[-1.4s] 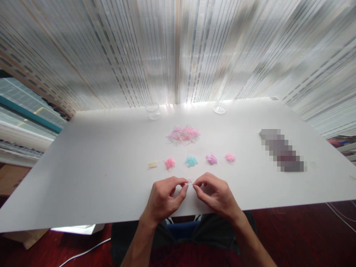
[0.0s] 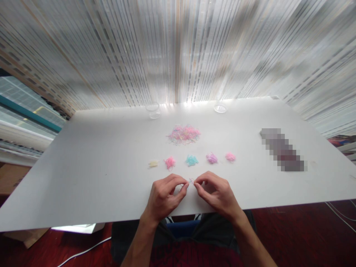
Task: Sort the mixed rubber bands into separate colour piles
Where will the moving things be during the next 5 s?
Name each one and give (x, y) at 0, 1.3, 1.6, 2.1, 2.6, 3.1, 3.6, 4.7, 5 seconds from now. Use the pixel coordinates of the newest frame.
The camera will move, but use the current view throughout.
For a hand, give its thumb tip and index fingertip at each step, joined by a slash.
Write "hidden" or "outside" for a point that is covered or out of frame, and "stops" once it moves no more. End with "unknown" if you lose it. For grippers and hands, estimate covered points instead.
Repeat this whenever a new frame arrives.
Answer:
purple rubber band: (193, 182) (216, 159) hidden hidden hidden hidden hidden hidden hidden
left hand: (186, 185)/(188, 185) (185, 184)/(188, 182) (180, 178)/(184, 176) (183, 184)/(185, 184) (184, 183)/(186, 185) (188, 183)/(190, 183) (188, 185)/(191, 185) (186, 186)/(188, 185) (188, 187)/(192, 185)
right hand: (196, 183)/(195, 186) (219, 159)/(217, 160) (206, 173)/(202, 173) (194, 182)/(189, 180) (194, 183)/(190, 183) (197, 183)/(192, 182) (194, 185)/(191, 182) (196, 184)/(193, 183) (196, 185)/(192, 185)

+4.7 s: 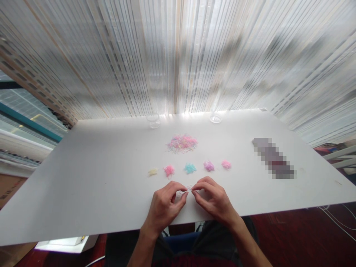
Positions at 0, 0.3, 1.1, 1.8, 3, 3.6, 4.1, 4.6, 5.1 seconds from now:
left hand: (185, 193)/(187, 192) (187, 194)/(191, 192) (185, 193)/(188, 194) (184, 192)/(186, 192) (176, 184)/(179, 183) (184, 190)/(187, 187) stops
right hand: (195, 191)/(192, 191) (194, 192)/(191, 192) (194, 192)/(192, 193) (194, 191)/(193, 192) (196, 186)/(193, 183) (194, 189)/(191, 190) stops

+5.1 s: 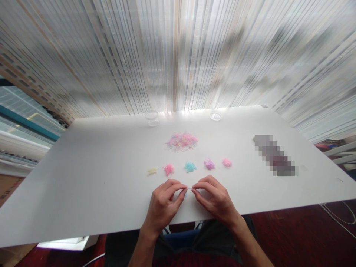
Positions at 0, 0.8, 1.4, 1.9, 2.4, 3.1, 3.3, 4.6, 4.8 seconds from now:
purple rubber band: (191, 188) (191, 188) (207, 173) (213, 162) hidden hidden hidden hidden hidden
right hand: (195, 189)/(192, 189) (195, 188)/(192, 189) (210, 173)/(207, 174) (215, 162)/(214, 164) (219, 168)/(216, 165) (193, 190)/(191, 190) stops

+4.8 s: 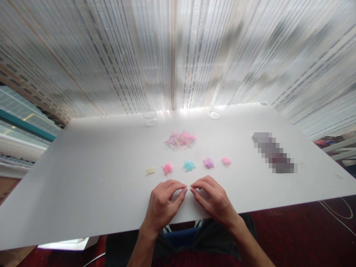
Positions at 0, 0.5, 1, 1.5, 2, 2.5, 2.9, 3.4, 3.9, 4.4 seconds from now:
pale yellow rubber band: (189, 188) (189, 188) (189, 188) (188, 188) (189, 188) (189, 189) (190, 190) (189, 190) (187, 189) (152, 171)
left hand: (185, 189)/(187, 189) (184, 190)/(187, 188) (185, 190)/(187, 189) (185, 190)/(187, 190) (185, 190)/(187, 190) (185, 190)/(188, 191) (186, 191)/(188, 192) (186, 191)/(187, 192) (184, 189)/(187, 190) (149, 174)/(150, 175)

